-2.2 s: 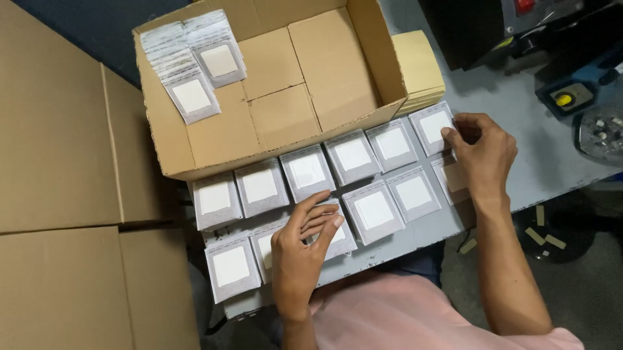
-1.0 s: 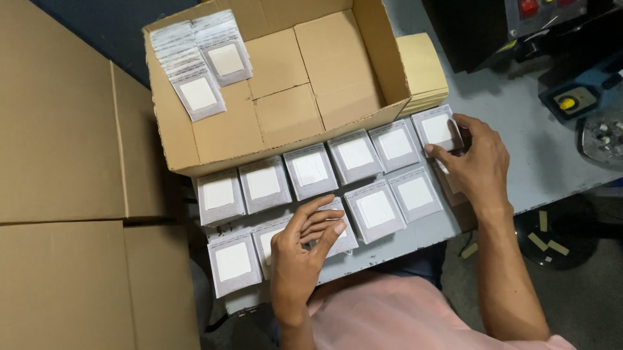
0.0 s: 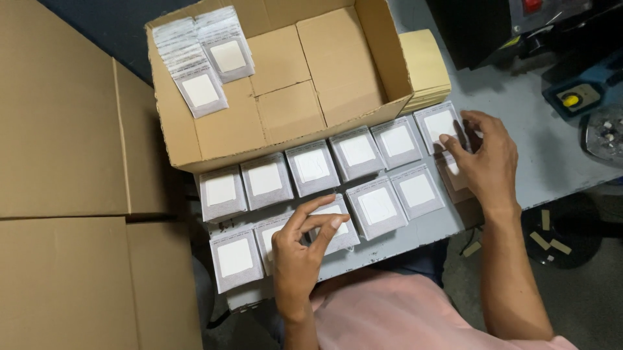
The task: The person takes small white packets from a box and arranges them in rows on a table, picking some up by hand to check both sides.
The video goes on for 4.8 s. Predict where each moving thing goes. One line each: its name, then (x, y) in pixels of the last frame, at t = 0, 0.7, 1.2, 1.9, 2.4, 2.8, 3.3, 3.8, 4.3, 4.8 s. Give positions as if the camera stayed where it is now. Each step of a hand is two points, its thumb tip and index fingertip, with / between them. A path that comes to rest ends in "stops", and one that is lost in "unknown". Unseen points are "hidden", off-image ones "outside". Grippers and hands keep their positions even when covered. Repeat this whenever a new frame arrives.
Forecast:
left hand: (338, 217)/(333, 197) (346, 225)/(340, 203) (345, 230)/(342, 209) (344, 229)/(341, 209) (346, 228)/(343, 208) (300, 238)/(295, 216) (195, 120)/(193, 122) (203, 115)/(199, 103) (195, 114)/(192, 109) (195, 109)/(194, 105)
right hand: (445, 139)/(463, 113) (411, 218)/(416, 190) (449, 195)/(460, 173) (449, 197)/(472, 170) (412, 215)/(414, 195) (434, 179)/(433, 171) (338, 132)/(352, 140) (259, 78)/(261, 78) (226, 67)/(242, 54) (249, 71)/(257, 60)

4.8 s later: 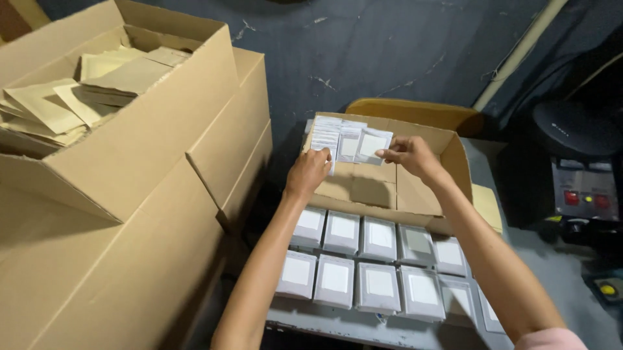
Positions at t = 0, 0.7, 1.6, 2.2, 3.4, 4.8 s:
white square packet: (373, 146) (391, 207) (393, 250) (384, 237) (379, 240) (444, 280)
left hand: (327, 163)/(328, 161) (383, 192)/(377, 191) (387, 233)/(384, 241) (387, 235)/(383, 241) (391, 235)/(384, 236) (425, 298)/(417, 275)
right hand: (378, 155)/(384, 153) (394, 215)/(399, 205) (402, 221)/(395, 226) (392, 235)/(390, 239) (410, 246)/(403, 248) (443, 277)/(453, 272)

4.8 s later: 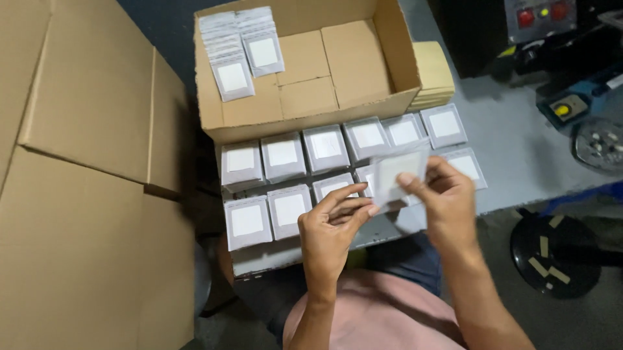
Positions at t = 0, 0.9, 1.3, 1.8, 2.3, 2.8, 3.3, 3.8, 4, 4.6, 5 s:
white square packet: (399, 174) (421, 178) stops
left hand: (379, 208)/(364, 186) (385, 199)/(383, 183) (388, 196)/(384, 176) (388, 193)/(382, 173) (386, 192)/(378, 173) (385, 199)/(379, 180) (345, 219)/(338, 198) (243, 112)/(239, 93) (242, 102)/(236, 86) (237, 88)/(234, 77) (229, 85)/(227, 78)
right hand: (394, 176)/(404, 166) (437, 180)/(443, 164) (438, 185)/(451, 166) (424, 190)/(440, 167) (458, 175)/(472, 160) (460, 182)/(475, 168) (451, 149)/(466, 129) (363, 99)/(362, 69) (329, 97)/(325, 64) (288, 70)/(283, 42) (266, 67)/(276, 50)

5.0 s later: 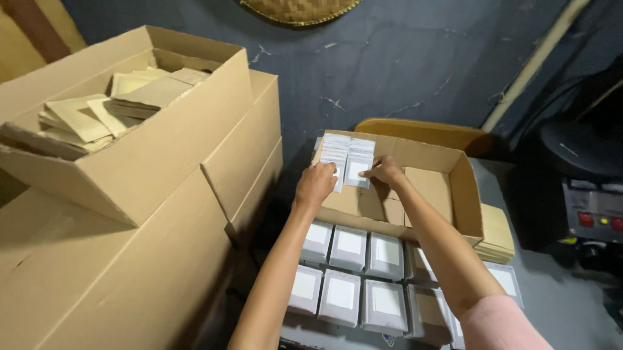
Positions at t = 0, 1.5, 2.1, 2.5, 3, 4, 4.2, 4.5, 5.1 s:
white square packet: (358, 173) (380, 157) (429, 209) (396, 269) (399, 298) (411, 317) (414, 321) (412, 349) (402, 334)
left hand: (334, 178)/(334, 173) (334, 175)/(334, 171) (349, 171)/(355, 167) (396, 258)/(389, 247) (395, 290)/(389, 270) (401, 334)/(392, 322) (391, 326)/(389, 309) (401, 347)/(382, 299) (388, 328)/(369, 292)
right hand: (359, 176)/(370, 168) (388, 152)/(397, 143) (440, 208)/(451, 196) (407, 269)/(417, 248) (416, 280)/(404, 285) (425, 335)/(426, 322) (425, 332)/(429, 328) (429, 343)/(428, 344) (416, 346)/(418, 310)

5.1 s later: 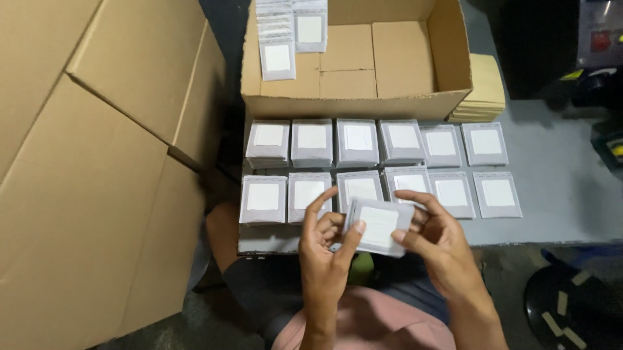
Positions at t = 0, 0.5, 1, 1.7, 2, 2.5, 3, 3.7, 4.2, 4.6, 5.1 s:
white square packet: (378, 227) (378, 217) (386, 236) (393, 241) (406, 220) (386, 219) (397, 225) (417, 230) (523, 189) (502, 189) (502, 190)
left hand: (361, 225)/(334, 190) (365, 227)/(332, 192) (382, 239)/(367, 207) (390, 233)/(384, 214) (402, 238)/(386, 224) (381, 228)/(358, 207) (381, 225)/(373, 221) (407, 245)/(400, 236) (386, 228)/(386, 233) (392, 226)/(388, 214) (392, 225)/(391, 217)
right hand: (395, 236)/(395, 195) (391, 228)/(387, 233) (396, 224)/(395, 235) (400, 240)/(404, 239) (414, 236)/(417, 218) (404, 239)/(408, 219) (412, 233)/(424, 207) (428, 232)/(437, 223) (538, 186)/(548, 177) (515, 183)/(528, 175) (527, 185)/(541, 183)

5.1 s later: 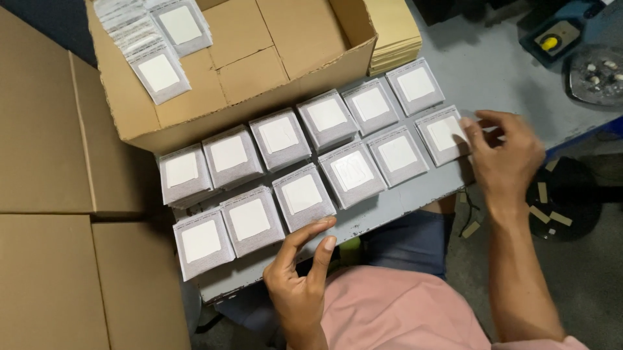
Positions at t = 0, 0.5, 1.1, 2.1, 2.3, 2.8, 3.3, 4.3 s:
white square packet: (180, 26) (180, 26) (180, 26) (180, 26) (180, 26) (180, 26) (180, 26) (164, 10)
left hand: (329, 236)/(326, 227) (334, 238)/(331, 228) (329, 237)/(327, 228) (263, 258)/(246, 224) (214, 233)/(200, 195) (165, 100)/(157, 83) (156, 71)/(155, 53) (140, 54)/(145, 45)
right hand: (466, 122)/(479, 114) (433, 147)/(459, 120) (432, 149)/(456, 122) (449, 124)/(465, 88) (422, 133)/(429, 91) (274, 108)/(258, 75) (206, 48)/(200, 31) (173, 13)/outside

